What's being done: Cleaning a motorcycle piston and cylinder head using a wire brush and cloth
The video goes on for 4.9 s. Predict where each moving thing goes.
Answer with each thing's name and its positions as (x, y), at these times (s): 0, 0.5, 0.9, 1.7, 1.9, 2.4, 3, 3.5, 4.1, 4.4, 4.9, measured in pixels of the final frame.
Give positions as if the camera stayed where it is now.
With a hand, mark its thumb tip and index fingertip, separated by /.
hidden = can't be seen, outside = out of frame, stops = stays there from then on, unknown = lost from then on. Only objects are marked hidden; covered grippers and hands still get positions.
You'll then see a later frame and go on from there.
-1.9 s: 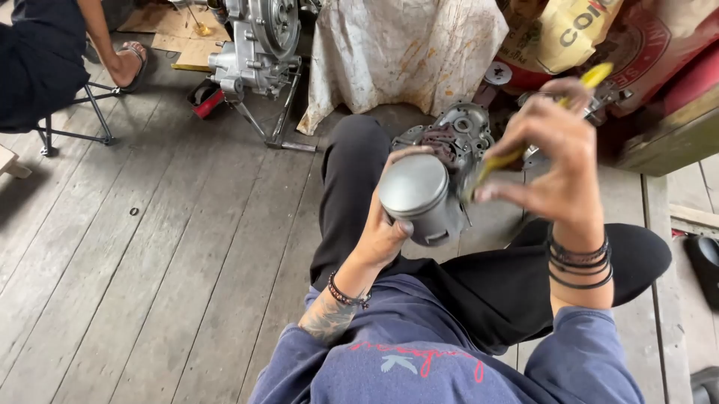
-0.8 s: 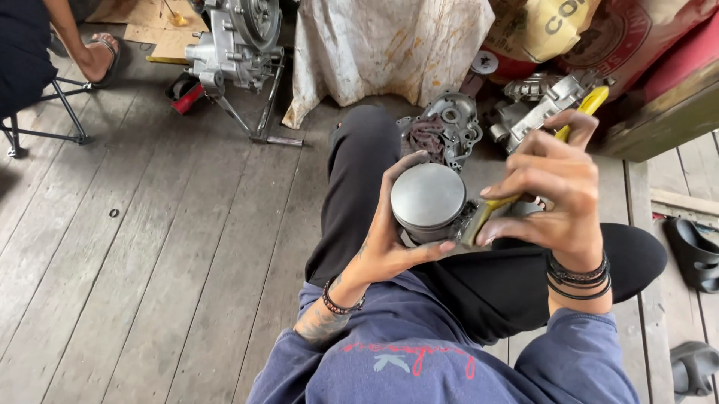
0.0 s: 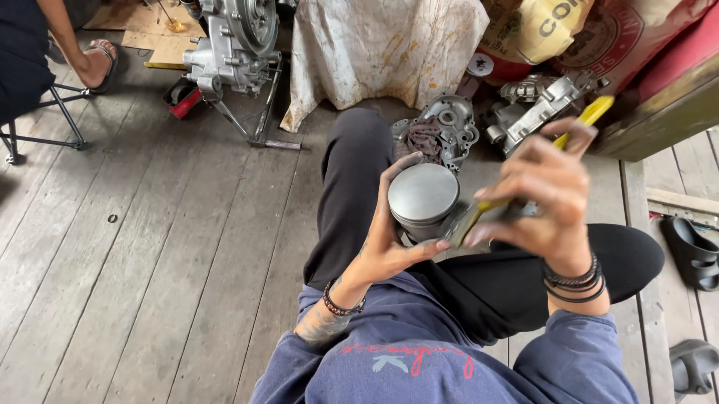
silver metal piston: (425, 202) (424, 200) (418, 225) (398, 201) (450, 204) (465, 212) (461, 223) (475, 228) (477, 241) (470, 233) (489, 249)
yellow-handled wire brush: (526, 174) (525, 160) (599, 133) (461, 217) (535, 209) (555, 216) (556, 231) (567, 229) (574, 243) (565, 236) (587, 245)
left hand: (448, 247)/(415, 158) (449, 240)/(412, 157) (413, 256)/(426, 156) (407, 244)/(397, 161) (440, 249)/(414, 170) (453, 236)/(418, 187) (443, 267)/(433, 182) (451, 262)/(432, 191) (430, 278)/(439, 204) (431, 277)/(429, 189) (454, 289)/(441, 217)
right hand: (456, 240)/(477, 203) (460, 216)/(482, 184) (611, 140)/(580, 118) (402, 244)/(413, 170) (474, 234)/(471, 152) (490, 240)/(486, 159) (482, 282)/(489, 196) (500, 283)/(504, 200) (509, 291)/(509, 219) (506, 271)/(499, 216) (521, 286)/(525, 226)

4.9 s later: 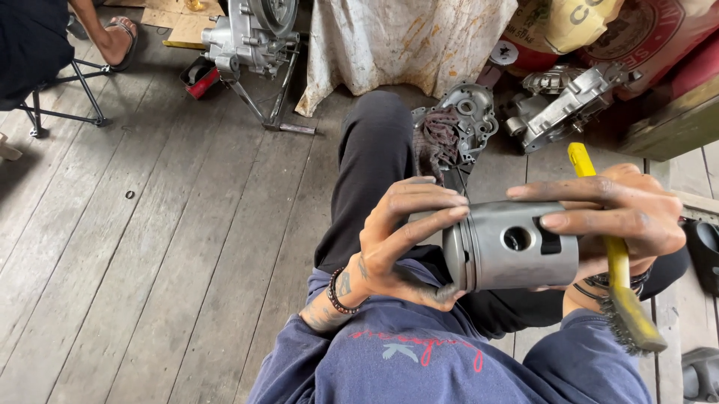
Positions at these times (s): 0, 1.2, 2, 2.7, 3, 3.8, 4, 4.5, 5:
silver metal piston: (510, 246) (506, 238) (490, 246) (444, 190) (438, 184) (426, 190) (432, 194) (430, 193) (433, 201)
yellow-handled wire brush: (615, 247) (607, 238) (592, 240) (552, 179) (563, 157) (549, 170) (544, 182) (539, 181) (541, 189)
left hand: (471, 285)/(464, 210) (466, 288)/(460, 179) (438, 290)/(484, 191) (440, 227)/(429, 156) (433, 229)/(414, 160) (440, 235)/(407, 148) (447, 242)/(415, 146) (446, 243)/(423, 148) (448, 256)/(425, 155)
right hand: (539, 285)/(549, 224) (531, 291)/(544, 212) (523, 297)/(523, 224) (525, 186)/(535, 170) (493, 180)/(519, 170) (480, 206)/(509, 184) (475, 230)/(506, 198) (475, 226)/(499, 203) (478, 246)/(504, 217)

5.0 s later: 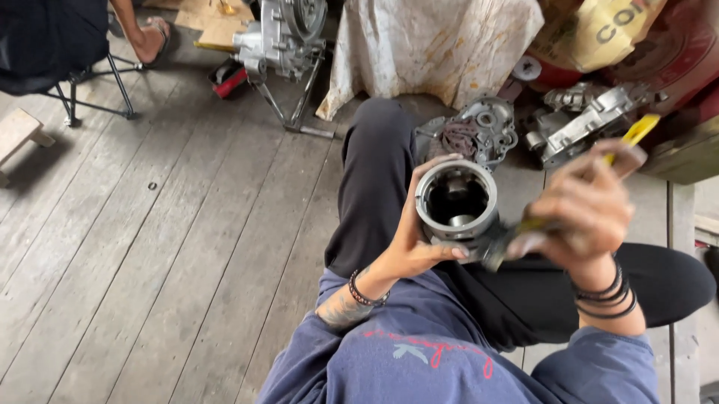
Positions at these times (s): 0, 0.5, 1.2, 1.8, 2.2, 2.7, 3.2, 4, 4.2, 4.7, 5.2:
silver metal piston: (457, 203) (457, 202) (466, 208) (487, 236) (480, 263) (487, 259) (477, 256) (500, 240) (500, 238) (502, 243) (498, 245)
yellow-handled wire brush: (566, 196) (582, 182) (589, 191) (636, 189) (624, 201) (617, 178) (631, 187) (609, 199) (601, 197) (612, 193) (607, 193)
left hand: (470, 257)/(451, 159) (468, 259)/(448, 160) (482, 260)/(455, 165) (492, 273)/(490, 191) (488, 310)/(499, 226) (487, 292)/(502, 226) (473, 293)/(490, 217) (509, 249)/(512, 200) (512, 251)/(513, 200) (511, 252)/(516, 205) (504, 252)/(510, 207)
right hand: (499, 249)/(527, 223) (512, 224)/(536, 200) (512, 238)/(540, 214) (568, 216)/(584, 206) (549, 225)/(575, 242) (552, 185)/(584, 212) (580, 188)/(601, 219) (542, 193)/(565, 222) (535, 191)/(563, 218) (542, 189)/(569, 220) (540, 186)/(567, 215)

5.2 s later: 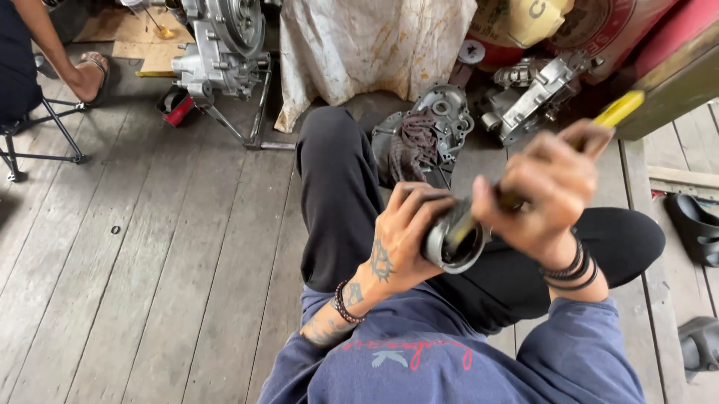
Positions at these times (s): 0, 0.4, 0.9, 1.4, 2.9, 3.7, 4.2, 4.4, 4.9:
silver metal piston: (452, 239) (447, 248) (437, 244) (427, 229) (414, 214) (414, 225) (427, 234) (431, 237) (435, 227)
yellow-handled wire brush: (539, 174) (587, 155) (574, 155) (556, 183) (531, 182) (545, 174) (539, 166) (539, 170) (520, 161)
left hand: (459, 244)/(455, 200) (462, 245)/(456, 208) (455, 240)/(443, 202) (444, 221)/(427, 191) (440, 209)/(409, 181) (435, 213)/(412, 191) (451, 221)/(430, 197) (450, 224)/(433, 198) (458, 222)/(439, 190)
right hand: (479, 175)/(508, 200) (523, 157)/(552, 180) (501, 165)/(530, 196) (482, 190)/(504, 222) (426, 236)/(478, 215) (465, 237)/(499, 195) (458, 217)/(492, 189) (481, 228)/(508, 190) (449, 219)/(483, 188)

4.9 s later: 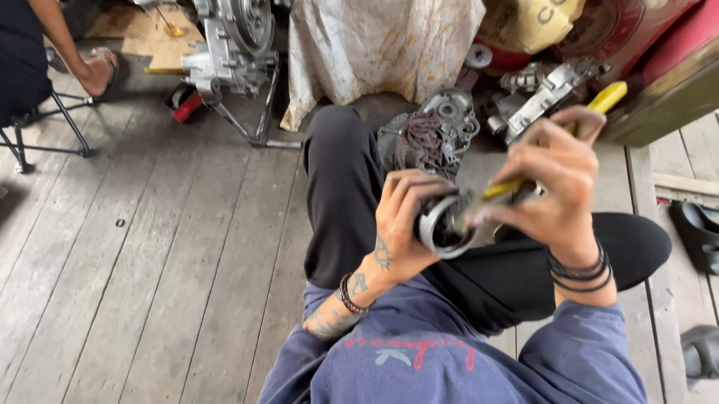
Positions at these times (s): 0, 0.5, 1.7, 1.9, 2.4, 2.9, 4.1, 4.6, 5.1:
silver metal piston: (445, 224) (443, 220) (436, 224) (439, 225) (443, 229) (438, 226) (437, 219) (425, 210) (435, 214)
yellow-handled wire brush: (532, 160) (539, 154) (567, 140) (596, 110) (594, 115) (597, 122) (522, 167) (503, 189) (519, 180)
left hand: (468, 220)/(450, 188) (463, 223)/(449, 183) (454, 222)/(441, 189) (458, 225)/(445, 191) (461, 227)/(450, 194) (457, 224)/(444, 190) (455, 199)/(430, 183) (458, 239)/(420, 177) (457, 215)/(434, 179)
right hand: (458, 217)/(494, 186) (461, 211)/(499, 182) (511, 196)/(541, 164) (471, 142)/(530, 129) (471, 138)/(529, 124) (472, 145)/(528, 127) (439, 205)/(475, 178) (422, 242)/(465, 219) (432, 216)/(470, 198)

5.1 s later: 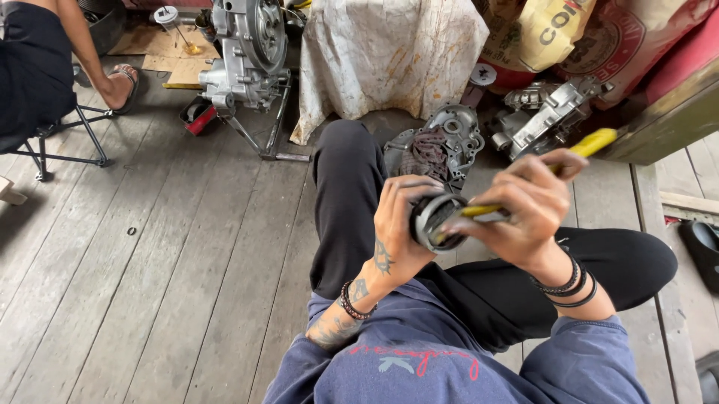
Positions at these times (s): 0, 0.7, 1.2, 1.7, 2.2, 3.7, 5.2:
silver metal piston: (439, 221) (447, 233) (422, 217) (413, 233) (410, 232) (489, 214) (463, 221)
yellow-handled wire brush: (519, 189) (557, 163) (534, 181) (519, 187) (546, 160) (572, 240) (539, 240)
left hand: (460, 222)/(438, 188) (458, 237)/(442, 200) (456, 249)/(428, 185) (392, 235)/(427, 191) (387, 222)/(416, 176) (436, 255)/(431, 236) (430, 262)/(415, 247)
right hand: (436, 223)/(473, 206) (454, 173)/(497, 176) (475, 227)/(501, 193) (465, 241)/(482, 204) (464, 191)/(495, 171) (496, 261)/(536, 177) (478, 271)/(485, 180)

